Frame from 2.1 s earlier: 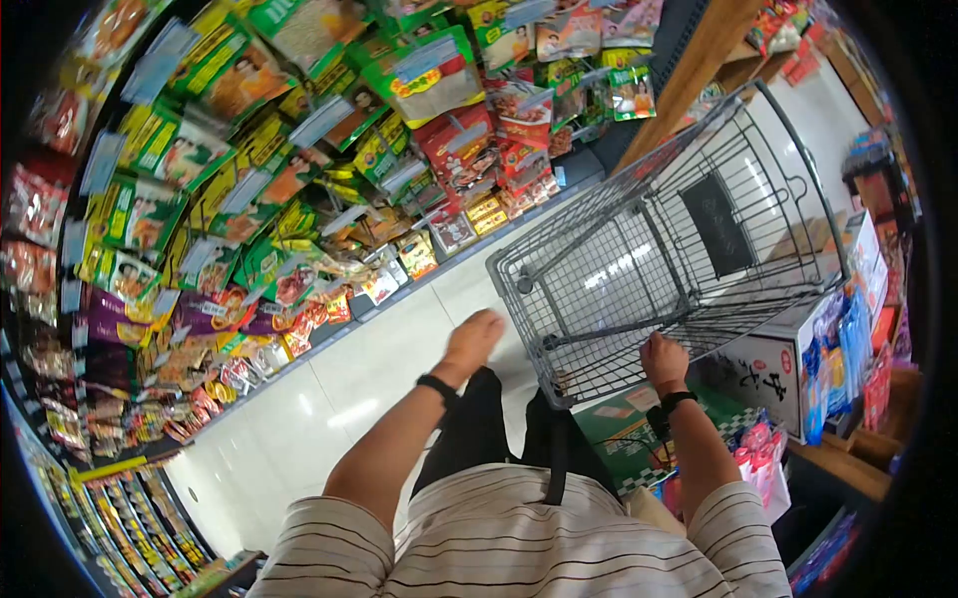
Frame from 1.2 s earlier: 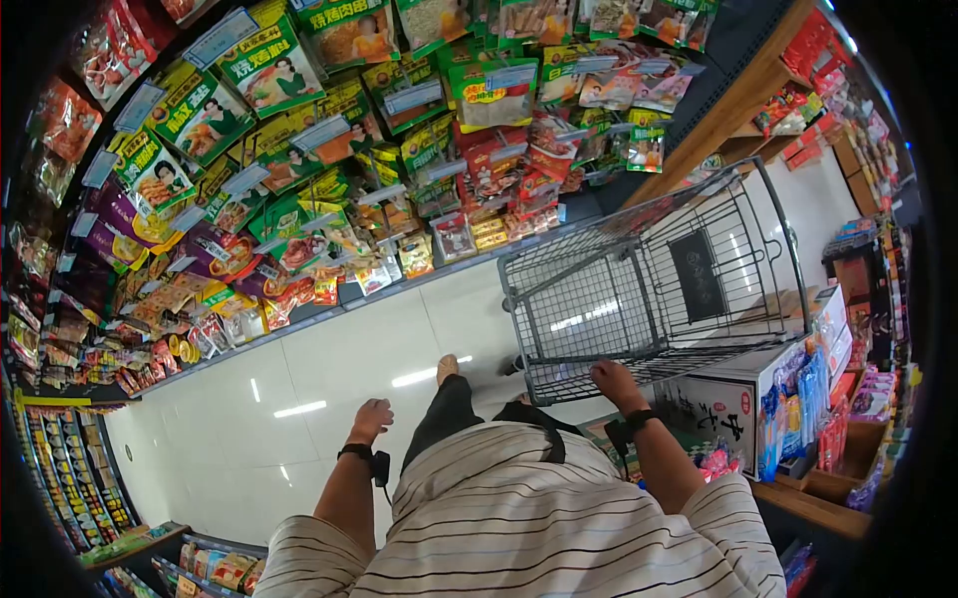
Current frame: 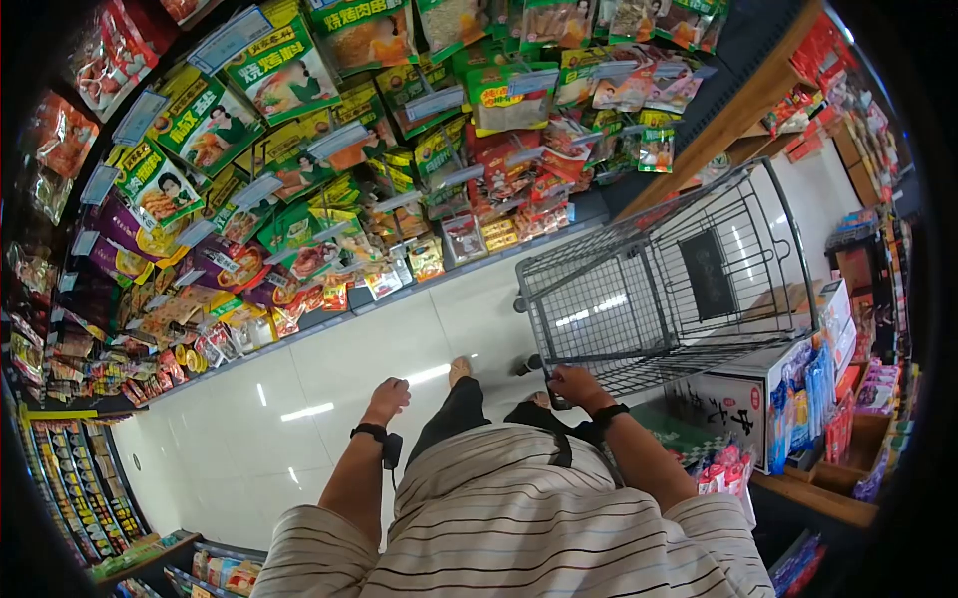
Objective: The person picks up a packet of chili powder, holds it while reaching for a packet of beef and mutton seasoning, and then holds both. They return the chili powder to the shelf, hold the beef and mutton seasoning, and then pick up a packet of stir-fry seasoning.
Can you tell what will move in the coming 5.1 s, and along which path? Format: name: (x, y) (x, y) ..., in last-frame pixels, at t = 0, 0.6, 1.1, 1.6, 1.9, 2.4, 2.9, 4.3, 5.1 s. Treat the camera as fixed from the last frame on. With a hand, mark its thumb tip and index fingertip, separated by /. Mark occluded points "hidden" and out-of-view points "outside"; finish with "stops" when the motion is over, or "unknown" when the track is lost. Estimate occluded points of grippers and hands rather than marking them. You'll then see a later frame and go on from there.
gray wire shopping cart: (653, 287) (653, 292) (649, 294) (652, 288) (652, 289) (654, 288) (658, 282) (668, 285) (676, 281)
left hand: (407, 381)/(407, 387) (411, 348)/(414, 350) (406, 291)/(395, 275) (405, 234)/(389, 212) (400, 235)/(387, 211) (386, 212)/(372, 181) (386, 155)/(361, 112) (426, 65)/(408, 43) (415, 62)/(392, 40)
right hand: (548, 383)/(555, 381) (551, 384)/(557, 381) (548, 385)/(557, 381) (547, 379)/(555, 377) (547, 378)/(552, 374) (546, 375)/(551, 373) (545, 376)/(549, 373) (544, 300)/(538, 298) (530, 309)/(526, 305)

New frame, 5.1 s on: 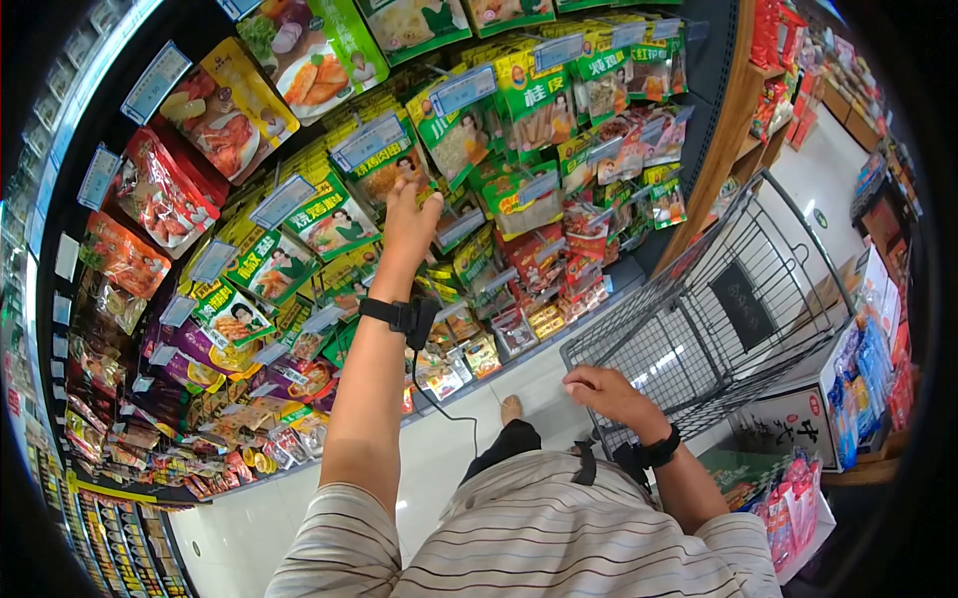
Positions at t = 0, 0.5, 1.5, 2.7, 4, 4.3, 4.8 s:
left hand: (436, 197)/(413, 177) (432, 194)/(411, 181) (402, 195)/(372, 154) (452, 150)/(425, 124) (455, 153)/(436, 151) (452, 142)/(435, 139) (441, 140)/(429, 137)
right hand: (571, 389)/(568, 386) (564, 390)/(561, 386) (580, 407)/(562, 392) (800, 536)/(745, 503) (628, 412)/(607, 399) (622, 412)/(602, 403) (622, 421)/(603, 413)

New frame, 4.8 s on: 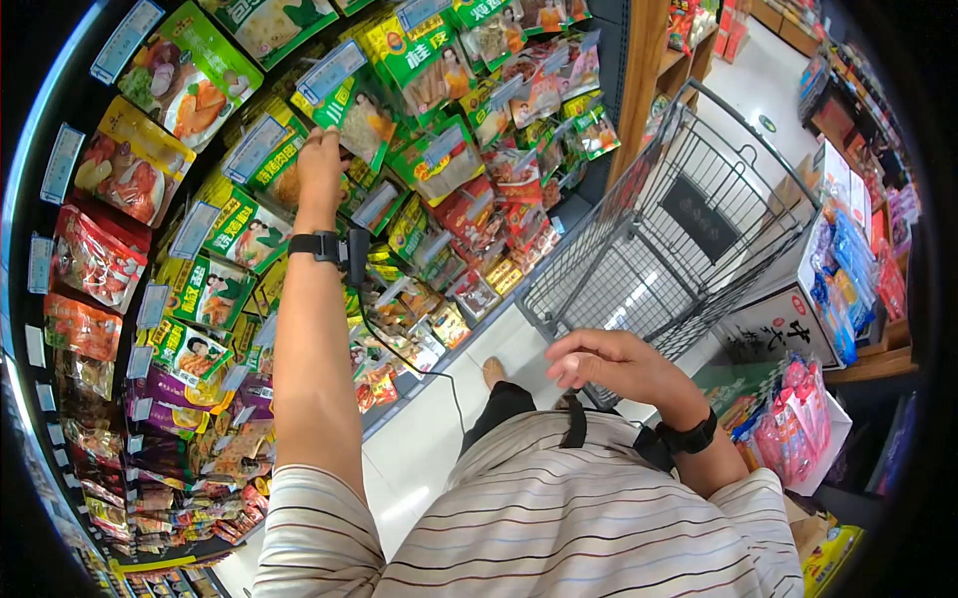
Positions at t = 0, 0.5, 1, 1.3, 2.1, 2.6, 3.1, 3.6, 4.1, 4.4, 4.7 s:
left hand: (332, 126)/(324, 126) (331, 139)/(328, 136) (339, 192)/(330, 181) (357, 256)/(352, 243) (355, 272)/(360, 258) (370, 269)/(361, 249) (387, 234)/(376, 241) (374, 211)/(348, 193) (359, 209)/(333, 194) (353, 200)/(336, 200) (349, 199)/(337, 207)
right hand: (570, 363)/(550, 359) (575, 371)/(554, 369) (574, 364)/(555, 364) (552, 349)/(535, 350) (400, 282)/(398, 283) (388, 288)/(388, 287) (474, 302)/(474, 299) (546, 348)/(558, 338) (559, 357)/(561, 346) stops

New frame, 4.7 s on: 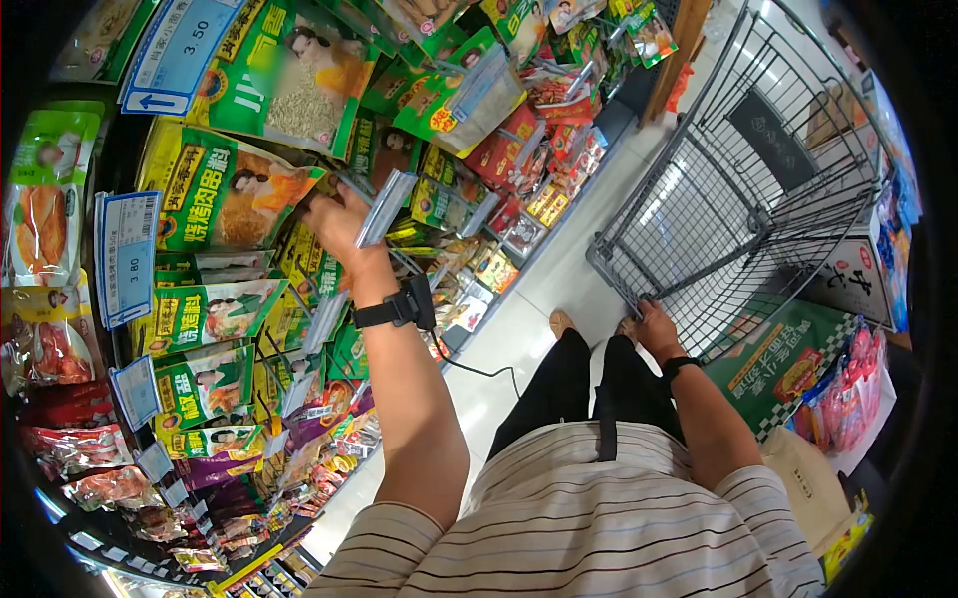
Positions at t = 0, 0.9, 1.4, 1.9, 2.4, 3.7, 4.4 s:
green and yellow chili powder packet: (385, 155) (398, 181) (390, 180) (392, 190) (411, 184) (555, 282) (585, 305)
left hand: (340, 184)/(327, 199) (338, 201)/(333, 191) (366, 213)/(329, 199) (371, 215)/(329, 209) (372, 221)/(380, 218) (497, 279)/(510, 270) (546, 289)/(553, 275)
right hand: (639, 319)/(638, 305) (637, 320)/(637, 303) (636, 317)/(637, 300) (636, 320)/(636, 302) (636, 322)/(638, 304) (630, 272)/(605, 252) (648, 296)/(624, 291)

